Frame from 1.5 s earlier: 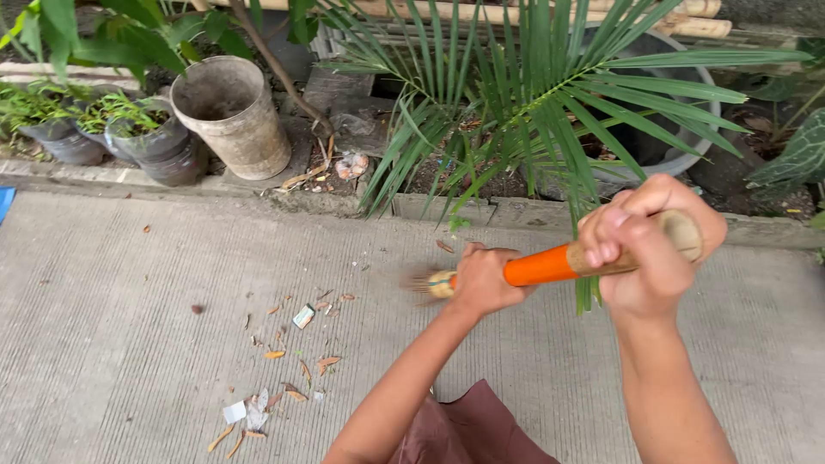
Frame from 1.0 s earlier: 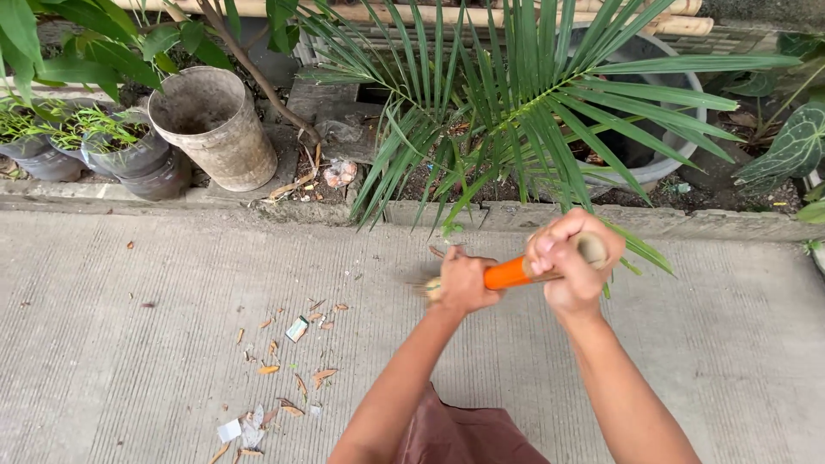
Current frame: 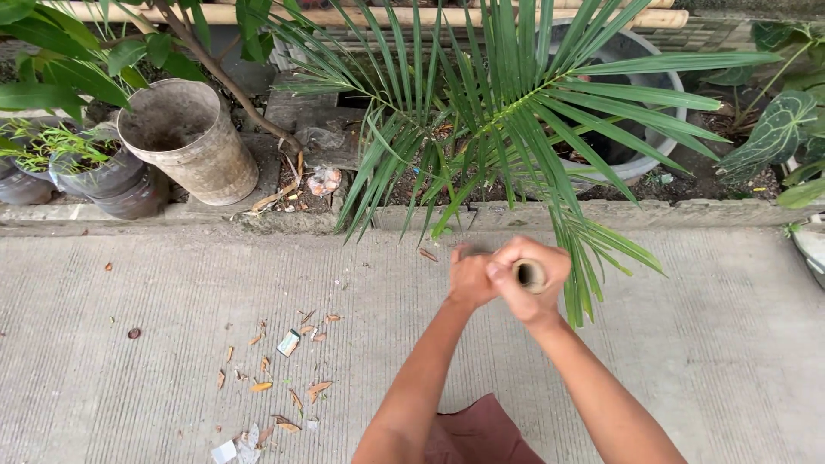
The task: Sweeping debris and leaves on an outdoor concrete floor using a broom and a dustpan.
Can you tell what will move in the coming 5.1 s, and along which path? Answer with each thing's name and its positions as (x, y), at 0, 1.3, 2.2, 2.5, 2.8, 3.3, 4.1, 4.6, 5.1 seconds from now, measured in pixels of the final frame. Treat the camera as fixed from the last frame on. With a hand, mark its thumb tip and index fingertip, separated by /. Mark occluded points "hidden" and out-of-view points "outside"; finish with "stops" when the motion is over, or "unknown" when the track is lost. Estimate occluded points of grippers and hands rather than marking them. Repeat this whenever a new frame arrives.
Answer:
orange-handled broom: (505, 272) (458, 272) (529, 229) (484, 208) (456, 190) (479, 179) (466, 197) (414, 233) (433, 232)
left hand: (507, 277)/(502, 267) (470, 289)/(467, 273) (544, 249)/(537, 238) (478, 230)/(478, 219) (449, 210)/(444, 205) (509, 196)/(493, 187) (488, 210)/(469, 208) (424, 247)/(415, 236) (460, 234)/(441, 233)
right hand: (495, 265)/(503, 273) (494, 226)/(501, 236) (528, 200)/(535, 208) (521, 176)/(531, 180) (542, 122)/(545, 134) (456, 157)/(470, 162) (487, 123)/(493, 138) (441, 183)/(452, 188) (432, 153)/(446, 162)

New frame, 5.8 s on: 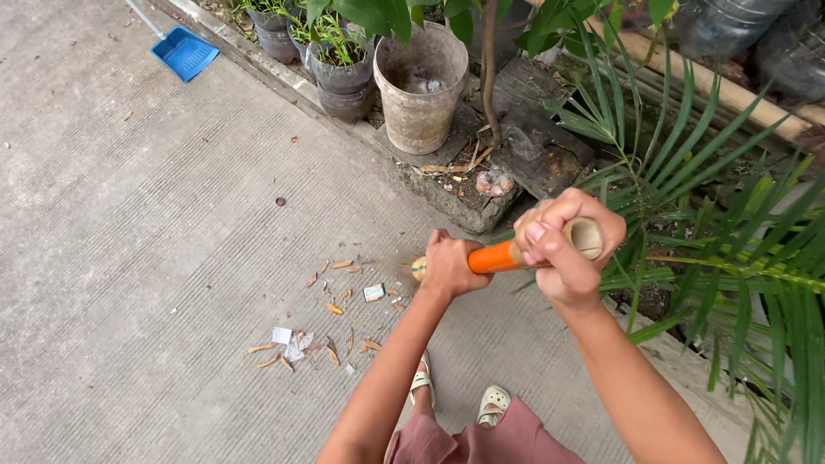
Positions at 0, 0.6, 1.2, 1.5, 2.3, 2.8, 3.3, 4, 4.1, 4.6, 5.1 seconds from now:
orange-handled broom: (482, 260) (485, 258) (415, 211) (445, 217) (424, 209) (418, 235) (314, 182) (348, 202) (352, 187) (355, 131) (393, 173)
left hand: (489, 273)/(486, 259) (515, 282)/(507, 265) (428, 227)/(428, 216) (476, 242)/(477, 223) (450, 233)/(448, 219) (457, 260)/(438, 255) (355, 199)/(346, 199) (367, 230)/(362, 233) (369, 211)/(364, 215) (364, 153)/(359, 161) (411, 188)/(401, 199)
right hand: (541, 222)/(556, 240) (442, 189)/(455, 203) (471, 202)/(475, 216) (461, 134)/(474, 162) (451, 126)/(455, 151) (370, 148)/(382, 163) (323, 104)/(345, 110) (327, 107)/(342, 112) (338, 98)/(355, 102) outside/(394, 9) (360, 82)/(379, 84)

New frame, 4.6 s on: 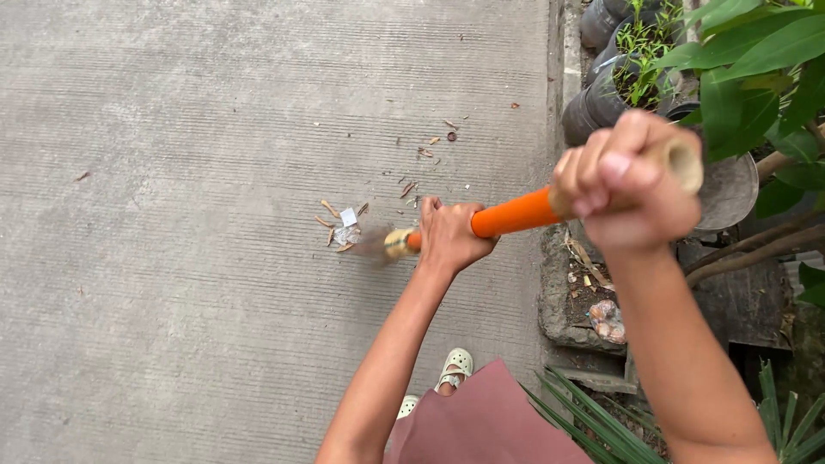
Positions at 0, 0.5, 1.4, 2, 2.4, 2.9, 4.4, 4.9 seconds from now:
orange-handled broom: (486, 223) (486, 281) (494, 282) (506, 218) (464, 278) (436, 249) (327, 195) (307, 241)
white paper and plastic scraps: (347, 226) (347, 226) (347, 226) (347, 226) (347, 226) (347, 226) (307, 158) (294, 138)
left hand: (493, 229)/(483, 231) (502, 294)/(485, 290) (512, 298)/(487, 298) (519, 224)/(512, 212) (471, 290)/(461, 291) (456, 250)/(446, 247) (374, 207)/(367, 196) (336, 260)/(330, 255)
right hand: (618, 169)/(624, 187) (522, 203)/(540, 221) (575, 173)/(589, 193) (556, 224)/(575, 242) (548, 171)/(560, 189) (451, 248)/(478, 258) (290, 174)/(314, 192) (320, 156)/(335, 169)

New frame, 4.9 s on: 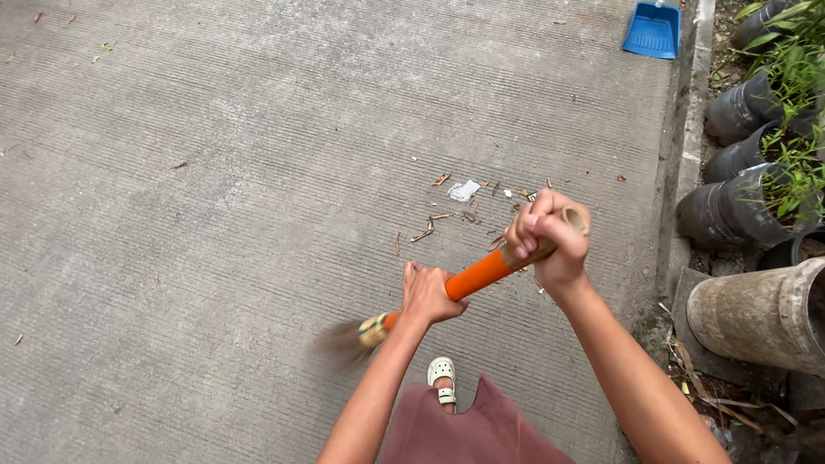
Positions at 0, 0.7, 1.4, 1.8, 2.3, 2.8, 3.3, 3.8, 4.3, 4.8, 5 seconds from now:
orange-handled broom: (460, 286) (500, 247) (509, 239) (514, 252) (514, 243) (561, 186) (535, 208) (546, 169) (445, 199) (480, 125) (468, 115)
left hand: (462, 302)/(456, 296) (510, 260)/(501, 254) (529, 243)/(519, 238) (521, 265)/(507, 265) (515, 255)/(504, 255) (559, 206)/(547, 206) (529, 230)/(522, 232) (541, 186)/(537, 182) (448, 225)/(440, 224) (498, 146)/(495, 140) (487, 145)/(477, 145)
right hand: (534, 218)/(545, 233) (610, 202)/(623, 225) (522, 253)/(546, 263) (653, 174)/(655, 204) (571, 200)/(589, 214) (677, 118)/(684, 136) (602, 134)/(619, 150) (616, 125)/(627, 142) (504, 117)/(514, 133) (483, 95)/(496, 108) (538, 25)/(547, 48)

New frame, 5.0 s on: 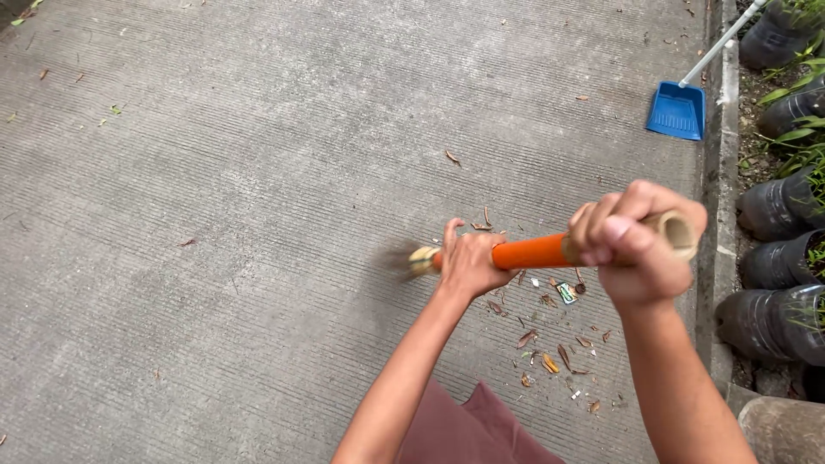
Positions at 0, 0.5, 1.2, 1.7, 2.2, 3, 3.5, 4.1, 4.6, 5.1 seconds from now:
orange-handled broom: (505, 256) (472, 269) (466, 246) (471, 233) (511, 225) (590, 235) (702, 284) (642, 341) outside outside
white paper and plastic scraps: (510, 275) (510, 275) (510, 275) (510, 275) (510, 275) (510, 275) (510, 275) (556, 259) (530, 212) (530, 212)
left hand: (516, 263)/(505, 260) (485, 284)/(476, 284) (477, 260)/(469, 262) (478, 246)/(474, 246) (523, 258)/(516, 243) (580, 261)/(581, 258) (686, 358)/(683, 338) (600, 366)/(611, 365) outside outside
right hand: (613, 228)/(621, 251) (523, 223)/(535, 241) (572, 168)/(578, 189) (516, 194)/(529, 210) (622, 136)/(629, 167) (703, 206)/(698, 227) outside outside/(803, 387) outside outside

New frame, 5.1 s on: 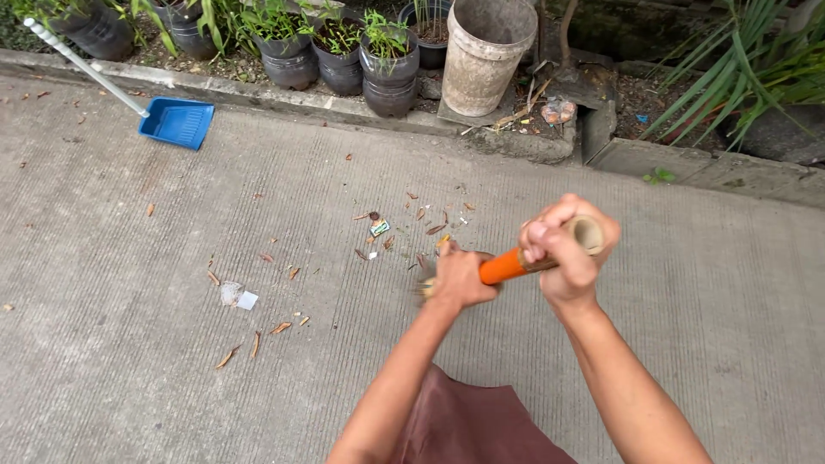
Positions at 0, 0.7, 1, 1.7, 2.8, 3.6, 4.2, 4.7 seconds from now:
orange-handled broom: (492, 271) (532, 275) (497, 279) (498, 254) (675, 152) (573, 172) (612, 157) (587, 162)
left hand: (494, 284)/(495, 273) (545, 295)/(541, 283) (510, 294)/(511, 279) (517, 277)/(511, 260) (671, 192)/(656, 183) (547, 196)/(544, 194) (601, 192)/(596, 187) (567, 186)/(558, 187)
right hand: (546, 226)/(550, 239) (590, 224)/(594, 245) (530, 254)/(532, 266) (575, 188)/(579, 210) (806, 30)/(801, 58) (728, 85)/(725, 103) (697, 83)/(693, 92) (734, 73)/(731, 89)

